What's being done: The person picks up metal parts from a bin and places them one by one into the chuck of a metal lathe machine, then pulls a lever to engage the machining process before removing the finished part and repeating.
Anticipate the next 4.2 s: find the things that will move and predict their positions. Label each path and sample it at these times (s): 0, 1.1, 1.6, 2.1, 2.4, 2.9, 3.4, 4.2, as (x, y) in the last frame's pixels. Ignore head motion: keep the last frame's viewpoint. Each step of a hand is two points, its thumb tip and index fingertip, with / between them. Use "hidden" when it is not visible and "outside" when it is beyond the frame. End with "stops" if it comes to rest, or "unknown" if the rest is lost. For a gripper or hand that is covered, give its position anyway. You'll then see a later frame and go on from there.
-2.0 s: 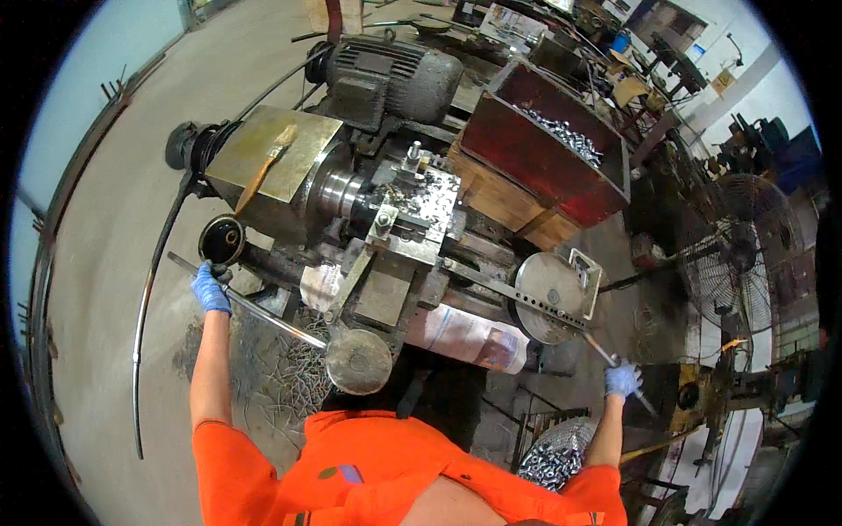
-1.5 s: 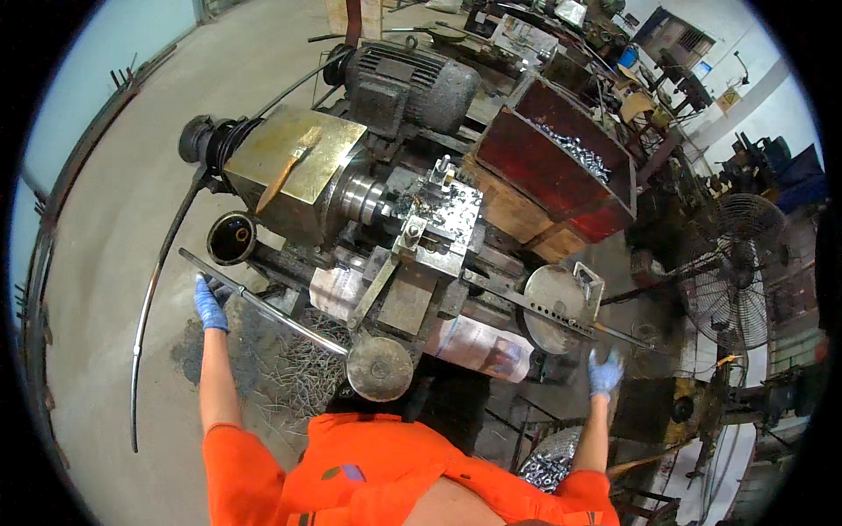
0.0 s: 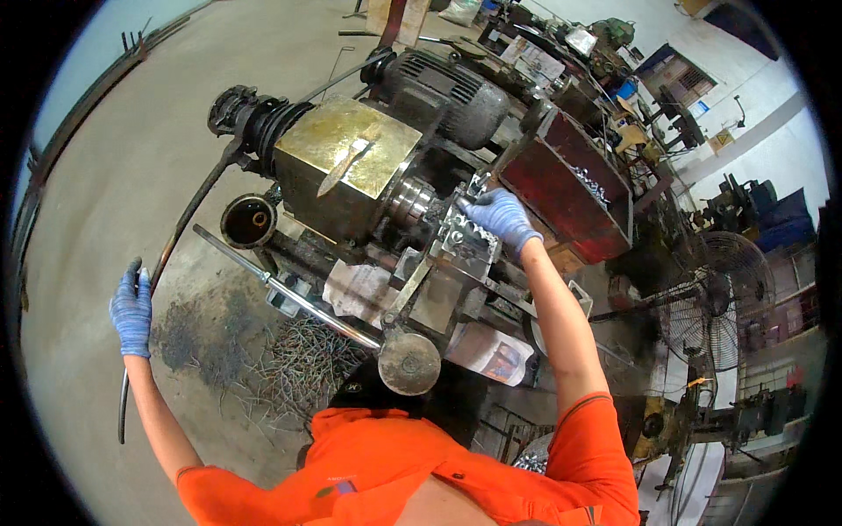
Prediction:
wooden-handled brush: (347, 160) (347, 160) (347, 160) (347, 160) (372, 177) (422, 236) (367, 156) (361, 157)
long bent clamping lever: (160, 266) (204, 260) (194, 279) (194, 294) stops
small shiny metal part: hidden hidden (424, 204) (494, 292) (532, 343) (535, 363) (534, 373) hidden
left hand: (147, 273)/(141, 261) (203, 301)/(189, 305) (201, 301)/(182, 289) (328, 179)/(307, 144) (366, 203)/(365, 180) (417, 249)/(416, 236) (351, 178)/(346, 160) (314, 270)/(303, 265)
right hand: (462, 204)/(474, 208) (406, 222)/(424, 216) (439, 215)/(459, 216) (567, 232)/(583, 215) (535, 346)/(547, 333) (551, 363)/(557, 354) (557, 376)/(564, 369) (565, 463)/(567, 473)

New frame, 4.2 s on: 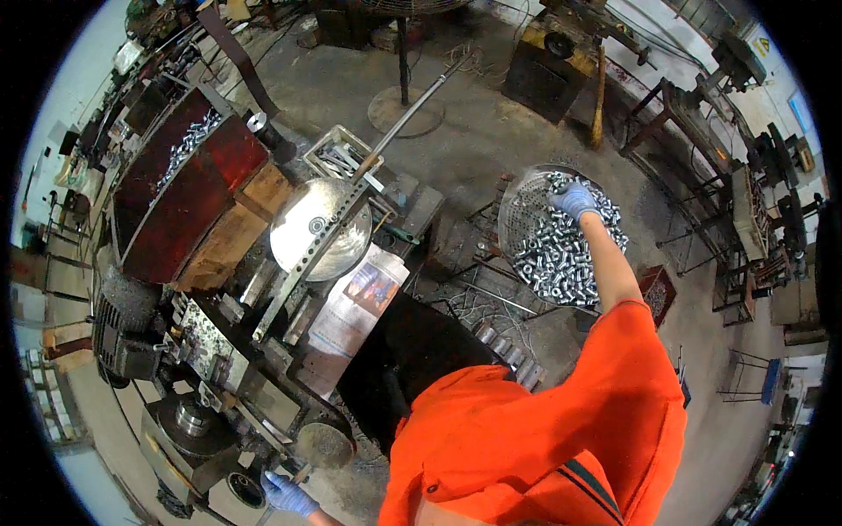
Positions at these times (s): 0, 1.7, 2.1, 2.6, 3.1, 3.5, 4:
small shiny metal part: hidden (299, 345) (284, 352) (213, 338) hidden hidden hidden
left hand: (266, 471)/(266, 471) (267, 422)/(248, 394) (246, 440)/(232, 409) outside outside outside outside
right hand: (550, 197)/(567, 193) (307, 435)/(279, 430) (294, 442)/(271, 436) (219, 421)/(213, 395) (219, 414)/(217, 387) stops

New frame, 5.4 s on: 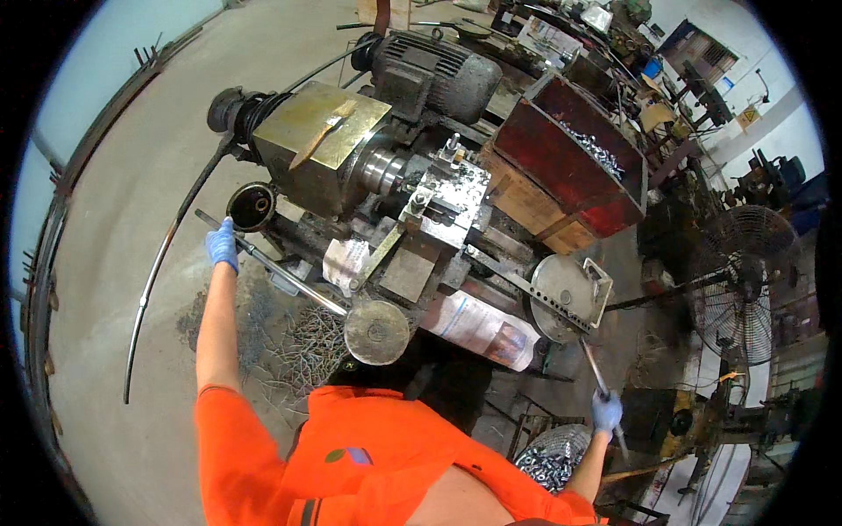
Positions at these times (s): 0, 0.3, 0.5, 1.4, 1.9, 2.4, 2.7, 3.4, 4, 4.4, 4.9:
thin steel feed lever on disc: (601, 385) (586, 402) (585, 402) (583, 405) stops
right hand: (601, 395)/(609, 402) (586, 460)/(592, 465) (582, 461)/(588, 468) (578, 464)/(585, 471) (578, 462)/(582, 473) (575, 464)/(583, 471) (573, 468)/(581, 475) (569, 473)/(579, 477) (567, 470)/(575, 478) stops

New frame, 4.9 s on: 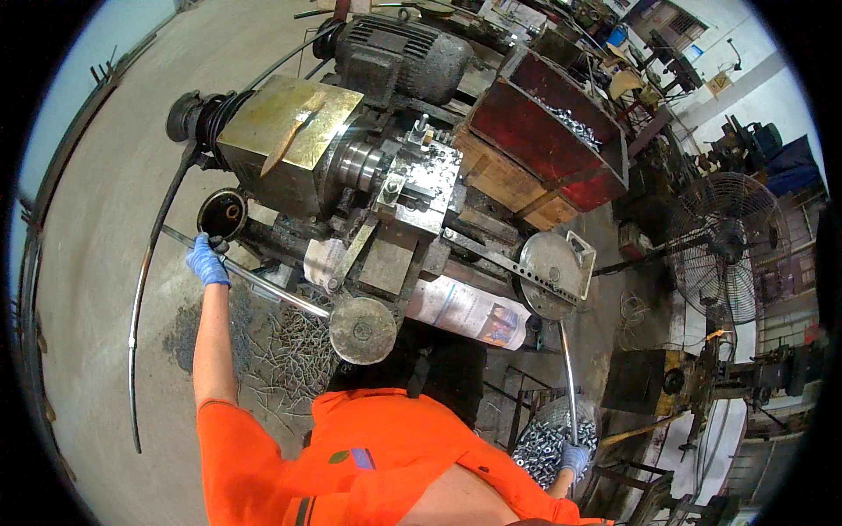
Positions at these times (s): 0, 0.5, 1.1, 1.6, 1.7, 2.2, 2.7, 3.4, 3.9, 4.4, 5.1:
wooden-handled brush: (292, 134) (292, 134) (292, 134) (292, 134) (292, 134) (292, 134) (292, 134) (292, 134) (292, 134) (292, 134) (220, 133)
long bent clamping lever: (141, 280) (141, 280) (141, 280) (141, 280) (141, 280) (141, 280) (141, 280) (146, 275) (172, 264) (166, 236) (153, 299)
thin steel feed lever on disc: (571, 377) (569, 380) (570, 379) (598, 344) (607, 319) (622, 296) stops
small shiny metal part: hidden hidden hidden (375, 173) (375, 173) (375, 173) (375, 173) (375, 173) (394, 167) (416, 162) (530, 270)
left hand: (204, 233)/(206, 234) (203, 233)/(205, 233) (204, 233)/(208, 234) (203, 237)/(208, 239) (207, 236)/(212, 238) (217, 262)/(223, 264) (273, 283)/(265, 284) (162, 254)/(160, 248) (178, 293)/(170, 307) (193, 241)/(174, 221) (224, 147)/(220, 135)
right hand: (566, 444)/(576, 449) (565, 446)/(575, 451) (566, 441)/(572, 445) (602, 350)/(612, 348) (612, 325)/(623, 320) (586, 324)/(605, 319) (562, 362)/(567, 364) (424, 196)/(438, 182) (345, 189)/(373, 181) (409, 163)/(429, 154) (527, 269)/(536, 257)

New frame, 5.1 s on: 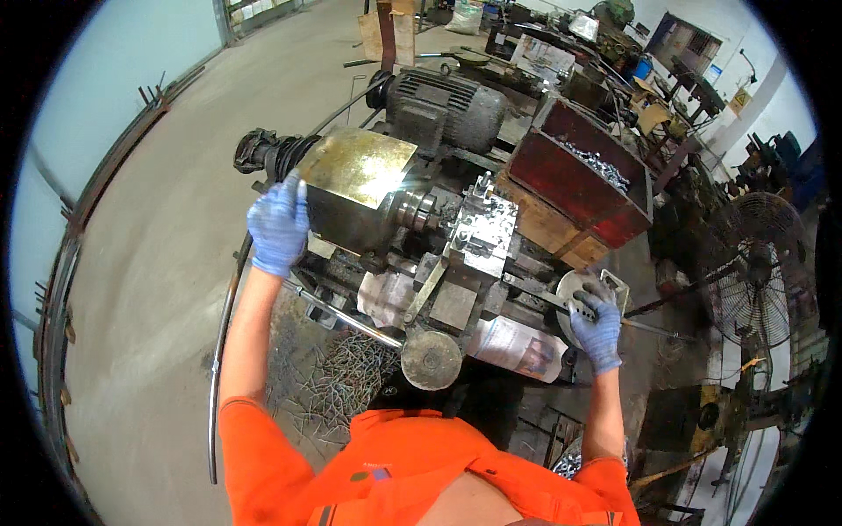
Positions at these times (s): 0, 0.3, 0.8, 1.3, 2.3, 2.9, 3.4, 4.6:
wooden-handled brush: (300, 174) (350, 187) (435, 235) (360, 163) (346, 176) stops
long bent clamping lever: (225, 318) (225, 318) (225, 318) (225, 318) (225, 318) (225, 318) (227, 301) (187, 281)
small shiny metal part: (574, 306) (565, 328) (579, 346) (606, 380) hidden hidden hidden hidden
small shiny metal part: hidden hidden hidden hidden hidden (596, 346) (429, 215) hidden
left hand: (304, 187)/(300, 176) (343, 193)/(340, 183) (420, 250)/(420, 238) (342, 203)/(335, 182) (350, 297)/(345, 288) (326, 285)/(329, 270) (208, 322)/(204, 311) (170, 315)/(166, 309)
right hand: (571, 305)/(579, 295) (565, 327)/(571, 317) (577, 345)/(583, 337) (608, 380)/(615, 379) (598, 446)/(597, 455) (600, 350)/(592, 356) (422, 238)/(446, 228) (409, 197)/(429, 200)

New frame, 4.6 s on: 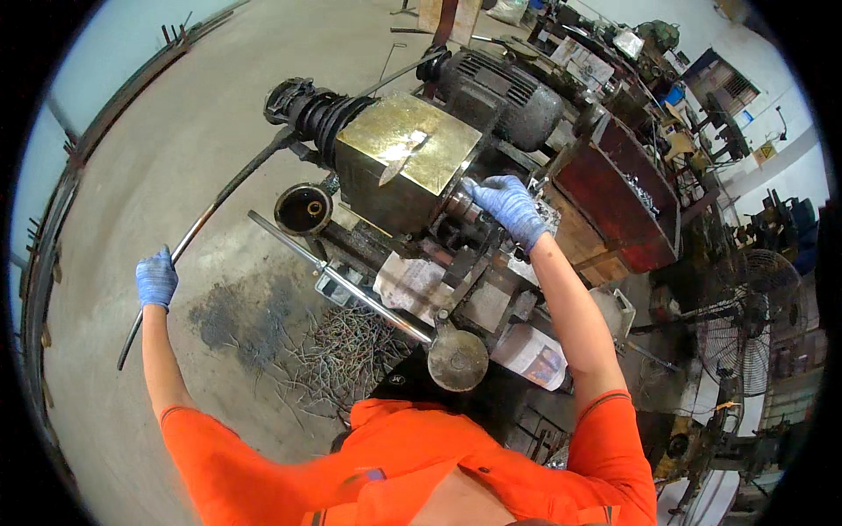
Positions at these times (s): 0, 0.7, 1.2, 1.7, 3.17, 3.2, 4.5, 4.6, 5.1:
long bent clamping lever: (193, 231) (212, 249) stops
thick chrome lever with round hub: (342, 280) (342, 280) (342, 280) (342, 280) (325, 275) stops
thin steel feed lever on disc: (651, 356) (651, 356) (648, 353) (650, 359) (595, 421) stops
left hand: (167, 265)/(164, 258) (324, 285)/(317, 280) (314, 266)/(312, 263) (263, 242)/(262, 239) (282, 221)/(284, 225) stops
right hand: (462, 185)/(477, 191) (615, 321)/(617, 318) (638, 347)/(642, 349) (639, 367)/(656, 356) (589, 473)/(593, 482) (589, 473)/(593, 483) (583, 478)/(588, 487) stops

